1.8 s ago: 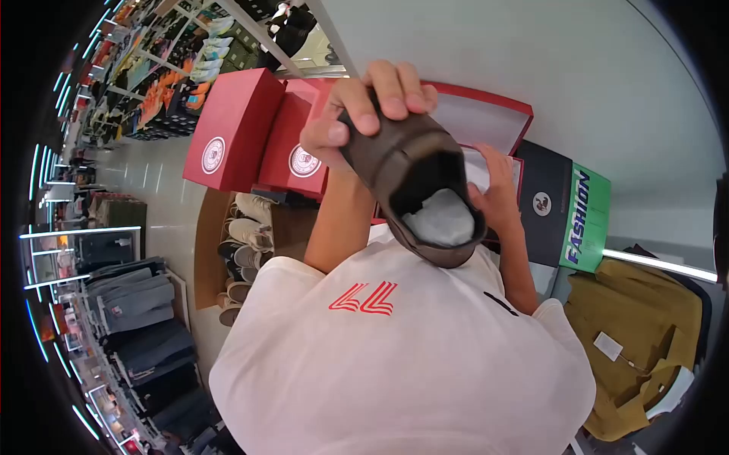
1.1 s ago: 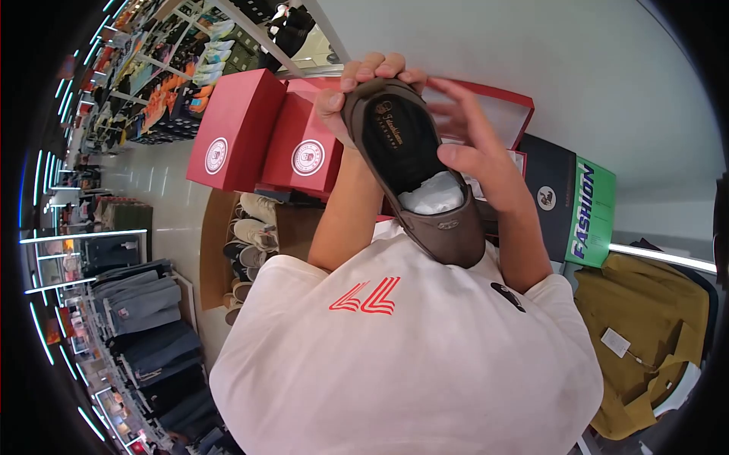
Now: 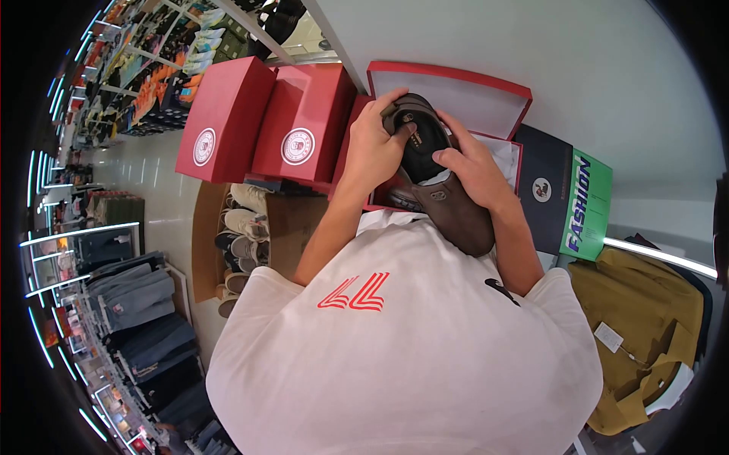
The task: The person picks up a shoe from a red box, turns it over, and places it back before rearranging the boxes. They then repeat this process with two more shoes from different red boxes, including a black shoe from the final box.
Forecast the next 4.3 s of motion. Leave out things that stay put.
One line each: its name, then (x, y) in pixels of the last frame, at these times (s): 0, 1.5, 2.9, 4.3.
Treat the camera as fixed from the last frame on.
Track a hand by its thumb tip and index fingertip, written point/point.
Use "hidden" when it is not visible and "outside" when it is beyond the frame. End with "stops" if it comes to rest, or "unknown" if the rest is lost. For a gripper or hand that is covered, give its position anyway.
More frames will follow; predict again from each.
dark brown loafer: (437, 176) (442, 183) (454, 158) (433, 225)
left hand: (406, 127)/(402, 93) (415, 141)/(388, 76) (418, 152)/(428, 91) (413, 207)/(401, 157)
right hand: (437, 154)/(436, 115) (434, 160)/(436, 120) (435, 141)/(413, 146) (430, 197)/(425, 175)

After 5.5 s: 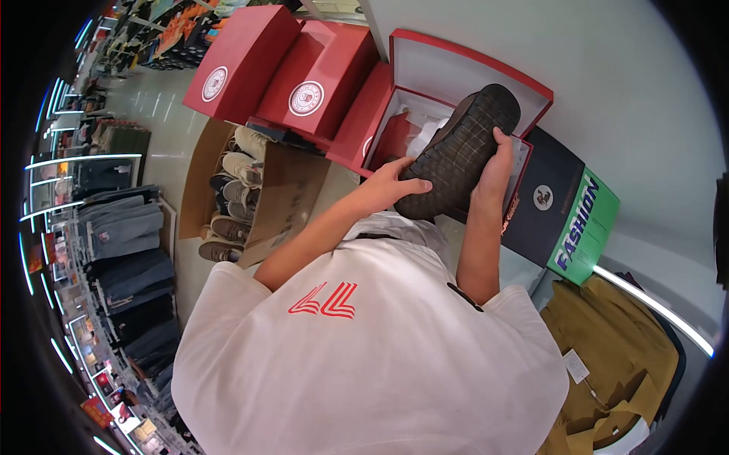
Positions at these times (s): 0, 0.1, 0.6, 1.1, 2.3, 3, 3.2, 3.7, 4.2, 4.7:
dark brown loafer: (458, 154) (458, 154) (438, 160) (426, 170) (396, 171) (384, 171) (384, 171) (379, 170) (379, 170) (369, 174)
white shoe insert: (429, 133) (429, 133) hidden hidden (444, 130) (306, 191) (340, 179) (342, 154) (320, 188) (339, 188)
left hand: (431, 187)/(430, 169) (433, 182)/(432, 172) (415, 171)/(423, 168) (388, 168)/(415, 178) (366, 197)/(368, 145) (366, 197)/(366, 145) (367, 197)/(367, 145) (369, 197)/(367, 144) (374, 194)/(366, 144) (389, 179)/(387, 146)
right hand: (496, 129)/(487, 122) (495, 129)/(489, 123) (463, 138)/(466, 130) (472, 148)/(461, 130) (477, 138)/(487, 109) (439, 164)/(412, 127) (452, 163)/(427, 131) (408, 151)/(434, 108) (414, 180)/(395, 143) (413, 184)/(394, 156)

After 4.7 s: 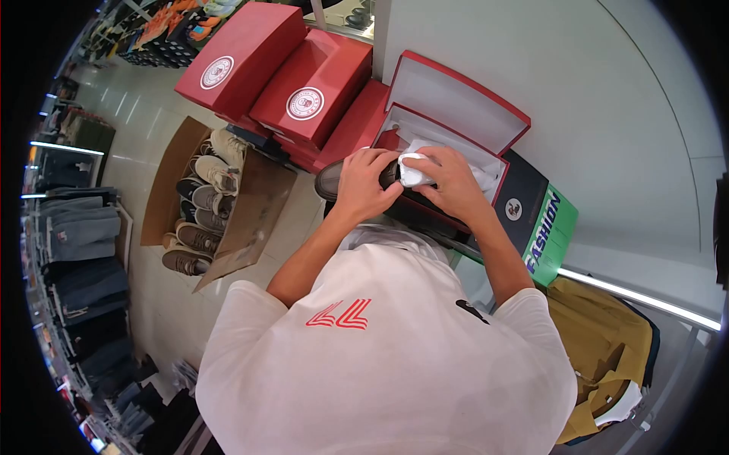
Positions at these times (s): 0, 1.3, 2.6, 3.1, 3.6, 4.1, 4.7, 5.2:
dark brown loafer: (382, 176) (380, 172) (444, 145) (442, 139) (451, 151) hidden hidden hidden
red shoebox with round logo: (447, 146) (447, 146) (447, 146) (447, 146) (448, 157) (446, 166) (433, 167) (391, 187)
left hand: (397, 183)/(397, 153) (389, 186)/(383, 147) (410, 209)/(417, 183) (407, 86)/(392, 67) (426, 76)/(403, 61) (382, 162)/(371, 141) (377, 157)/(377, 160) (340, 214)/(350, 213)
right hand: (419, 188)/(408, 162) (404, 191)/(406, 182) (469, 168)/(469, 138) (469, 164)/(475, 146) (541, 133)/(532, 141) (493, 203)/(514, 203) (492, 193)/(498, 192) (457, 174)/(467, 170)

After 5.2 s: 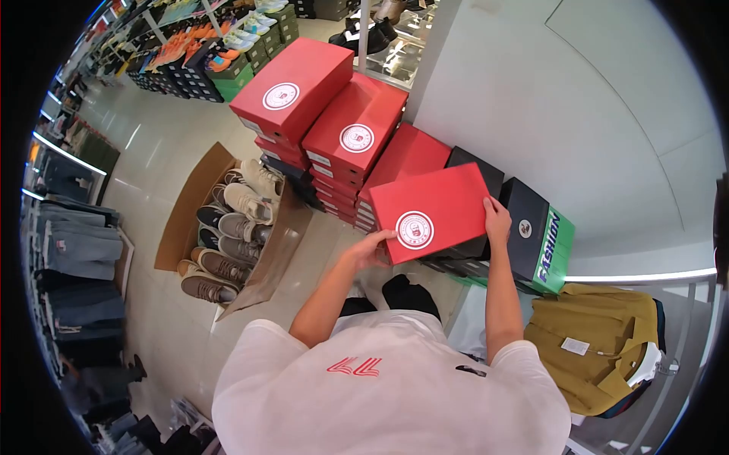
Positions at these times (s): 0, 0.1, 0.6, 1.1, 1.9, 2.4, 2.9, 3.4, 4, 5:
red shoebox with round logo: (433, 213) (415, 209) (412, 168) (421, 157) (406, 154) stops
red shoebox with round logo: (355, 129) (355, 129) (355, 129) (355, 129) (357, 127) (314, 189) (273, 251) (390, 240) (434, 149) (434, 135)
left hand: (395, 234)/(397, 237) (386, 238)/(389, 240) (406, 202)/(407, 205) (408, 198)/(400, 212) (328, 145)/(327, 156) (270, 215)/(278, 215) (210, 242)/(229, 236) (342, 172)/(357, 168) (396, 93)/(403, 102) (405, 49)/(412, 68)
right hand: (486, 198)/(491, 197) (470, 186)/(476, 180) (416, 190)/(439, 174) (422, 184)/(443, 168) (421, 183)/(441, 174) (408, 178)/(424, 166) (315, 243)/(324, 224) (448, 285)/(439, 270) (493, 164)/(481, 163) (524, 128)/(508, 133)

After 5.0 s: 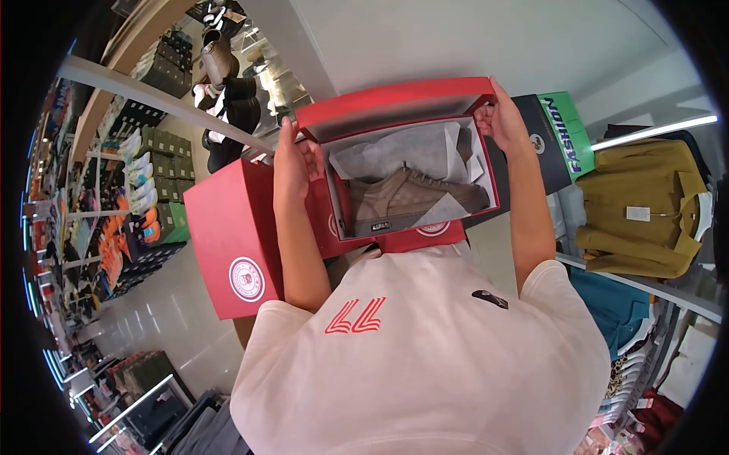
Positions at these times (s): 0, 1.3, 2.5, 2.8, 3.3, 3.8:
taupe lace-up shoe: (412, 199) (444, 144) (449, 171) (468, 177) (469, 187) (465, 186)
left hand: (286, 119)/(313, 124) (330, 153)/(335, 140) (467, 126)/(476, 136) (475, 134)/(476, 145) (472, 150)/(460, 132) (465, 184)/(470, 142)
right hand: (490, 79)/(474, 93) (492, 99)/(461, 108) (521, 150)/(480, 131) (525, 145)/(490, 127) (494, 129)/(457, 125) (472, 123)/(439, 129)

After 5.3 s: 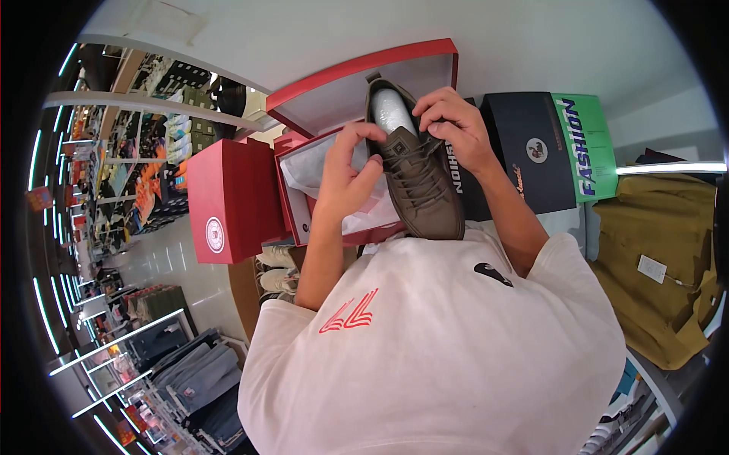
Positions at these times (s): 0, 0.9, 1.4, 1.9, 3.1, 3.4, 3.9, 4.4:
taupe lace-up shoe: (415, 163) (412, 164) (413, 165) (414, 167) (382, 153) (374, 170) (367, 201) (369, 167)
left hand: (376, 160)/(376, 134) (394, 168)/(385, 151) (391, 172)/(379, 156) (405, 154)/(396, 127) (350, 138)/(329, 103) (357, 174)/(324, 112) (370, 217)/(333, 176) (378, 192)/(325, 133)
right hand: (434, 129)/(427, 127) (401, 157)/(397, 144) (433, 144)/(437, 142) (408, 157)/(412, 108) (416, 187)/(412, 89) (403, 204)/(403, 85) (399, 242)/(404, 117) (366, 215)/(398, 101)

